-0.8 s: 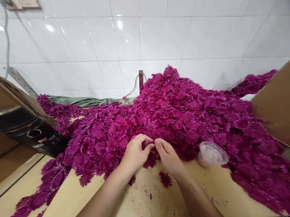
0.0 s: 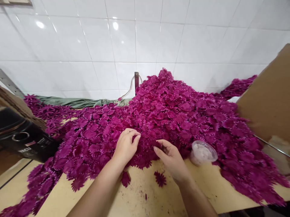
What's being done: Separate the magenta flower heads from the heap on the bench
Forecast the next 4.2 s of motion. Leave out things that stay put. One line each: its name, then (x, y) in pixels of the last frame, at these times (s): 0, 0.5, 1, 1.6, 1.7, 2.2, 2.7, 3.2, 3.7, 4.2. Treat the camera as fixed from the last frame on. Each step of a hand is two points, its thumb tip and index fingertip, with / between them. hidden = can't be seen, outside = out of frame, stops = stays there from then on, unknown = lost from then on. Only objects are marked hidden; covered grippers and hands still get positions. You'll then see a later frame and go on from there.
magenta flower head stack: (159, 146) (152, 147) (152, 149) (160, 156) (163, 150) (153, 146) (148, 147) (151, 148) (148, 151) (140, 151)
left hand: (139, 137)/(141, 136) (150, 145)/(152, 145) (153, 149)/(155, 149) (129, 129)/(131, 131) (127, 130)/(130, 130) (151, 145)/(153, 147) (146, 142)/(138, 150) (151, 148)/(149, 152) (150, 148)/(142, 155) (147, 147)/(139, 157)
right hand: (154, 147)/(153, 144) (152, 147)/(151, 150) (154, 143)/(159, 154) (153, 151)/(156, 158) (156, 151)/(158, 154) (152, 148)/(152, 147) (149, 148)/(149, 147) (150, 153)/(149, 145) (149, 156)/(149, 154) (164, 137)/(164, 140)

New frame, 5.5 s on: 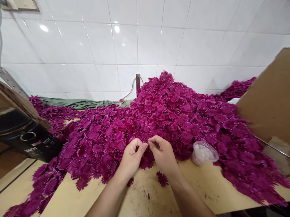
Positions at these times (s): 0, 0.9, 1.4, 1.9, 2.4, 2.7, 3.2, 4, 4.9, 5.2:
magenta flower head stack: (146, 145) (154, 145) (154, 144) (153, 145) (143, 138) (146, 141) (153, 143) (148, 145) (153, 145) (149, 145)
left hand: (147, 143)/(141, 151) (154, 145)/(153, 150) (153, 146)/(155, 143) (151, 142)/(153, 146) (149, 135)/(144, 134) (154, 144)/(150, 133) (156, 140)/(154, 141) (152, 147)/(152, 143) (155, 141)/(145, 153) (155, 140)/(151, 148)
right hand: (149, 141)/(148, 144) (155, 147)/(157, 145) (156, 141)/(158, 148) (154, 142)/(161, 150) (167, 135)/(166, 127) (164, 137)/(162, 136) (151, 145)/(152, 145) (170, 130)/(169, 134) (155, 143)/(156, 147) (173, 126)/(173, 129)

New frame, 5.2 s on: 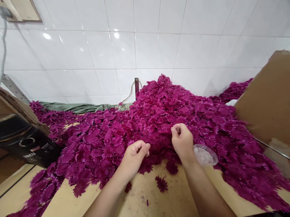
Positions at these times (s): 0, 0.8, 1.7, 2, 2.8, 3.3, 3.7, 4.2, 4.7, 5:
magenta flower head stack: (147, 149) (153, 144) (107, 122) hidden hidden hidden hidden hidden hidden hidden
magenta flower head stack: hidden hidden hidden hidden (110, 113) (158, 139) (204, 151) (206, 149) (169, 145) (155, 146)
left hand: (153, 144)/(149, 152) (157, 145)/(156, 148) (109, 124)/(110, 124) (112, 117)/(113, 117) (111, 113)/(112, 115) (152, 144)/(160, 143) (154, 157)/(161, 156) (156, 160)/(162, 161) (166, 149)/(166, 156) (150, 147)/(148, 157)
right hand: (171, 130)/(171, 132) (173, 125)/(175, 127) (166, 133)/(164, 132) (162, 139)/(159, 137) (158, 147)/(154, 148) (160, 136)/(158, 138) (204, 149)/(201, 148) (208, 150)/(200, 147) (168, 146)/(165, 144) (153, 148)/(151, 147)

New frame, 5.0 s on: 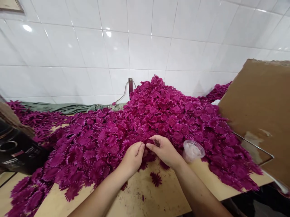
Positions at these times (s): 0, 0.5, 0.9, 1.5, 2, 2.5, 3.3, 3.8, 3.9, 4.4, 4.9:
magenta flower head stack: (149, 143) (142, 143) (138, 141) (141, 145) (139, 146) (137, 145) (136, 145) (138, 143) (137, 142) stops
left hand: (145, 145)/(143, 154) (143, 145)/(141, 148) (137, 143)/(136, 147) (141, 145)/(137, 158) (138, 140)/(133, 153) (136, 138)/(133, 148) (135, 139)/(137, 147) (141, 146)/(139, 147) (140, 144)/(139, 145) (140, 144)/(140, 142) (138, 140)/(135, 147)
right hand: (147, 145)/(146, 145) (145, 140)/(146, 148) (142, 138)/(142, 145) (141, 138)/(141, 149) (140, 140)/(145, 148) (135, 146)/(140, 152) (135, 148)/(132, 143) (142, 136)/(142, 143) (140, 138)/(139, 138) (139, 145)/(136, 140) (139, 143)/(135, 144)

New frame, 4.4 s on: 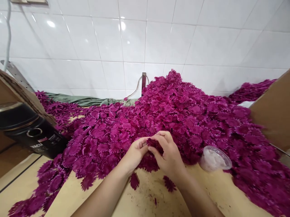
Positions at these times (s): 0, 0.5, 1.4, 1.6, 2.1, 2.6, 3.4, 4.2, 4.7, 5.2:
magenta flower head stack: (152, 143) (150, 144) (148, 142) (148, 142) (149, 143) (144, 142) (145, 143) (147, 141) (150, 142) (157, 145)
left hand: (156, 146)/(155, 143) (153, 140)/(149, 147) (149, 137)/(143, 147) (149, 137)/(149, 148) (154, 143)/(149, 149) (151, 140)/(149, 144) (145, 140)/(147, 137) (147, 141)/(147, 142) (153, 143)/(153, 145) (140, 133)/(138, 132)
right hand: (154, 146)/(151, 140) (154, 144)/(150, 143) (146, 141)/(146, 141) (148, 145)/(149, 141) (153, 140)/(153, 143) (159, 129)/(159, 133) (158, 133)/(161, 141) (149, 137)/(152, 141) (152, 138)/(157, 148) (150, 148)/(152, 150)

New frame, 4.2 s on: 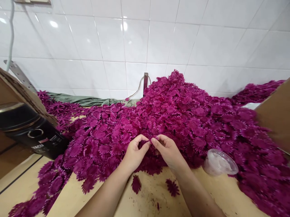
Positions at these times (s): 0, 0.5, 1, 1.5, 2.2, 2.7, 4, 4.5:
magenta flower head stack: (150, 143) (153, 145) (160, 148) (160, 143) (156, 144) (154, 144) (152, 147) (157, 148)
left hand: (150, 143)/(149, 144) (156, 146)/(156, 147) (142, 135)/(140, 134) (155, 147)/(157, 139) (156, 146)/(158, 144) (153, 146)/(155, 144) (160, 147)/(152, 155) (162, 150)/(158, 153)
right hand: (152, 139)/(154, 143) (154, 140)/(160, 150) (153, 151)/(155, 153) (162, 139)/(164, 143) (157, 144)/(156, 140) (155, 148)/(153, 144) (169, 137)/(167, 140) (158, 150)/(153, 145)

